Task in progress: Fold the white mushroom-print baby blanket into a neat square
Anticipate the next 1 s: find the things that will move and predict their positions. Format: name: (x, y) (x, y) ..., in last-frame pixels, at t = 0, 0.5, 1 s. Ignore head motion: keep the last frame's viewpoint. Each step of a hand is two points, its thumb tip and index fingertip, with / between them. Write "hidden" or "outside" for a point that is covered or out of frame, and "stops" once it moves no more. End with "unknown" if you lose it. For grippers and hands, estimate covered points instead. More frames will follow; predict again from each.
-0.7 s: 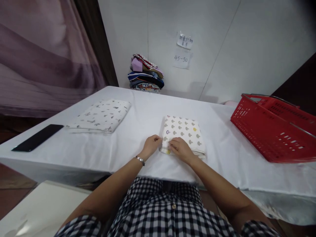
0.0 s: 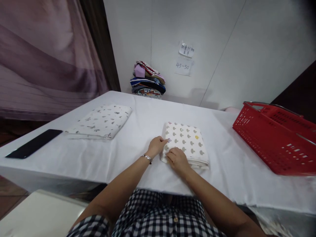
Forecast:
left hand: (168, 140)/(164, 145) (168, 137)/(165, 140) (170, 132)/(167, 133)

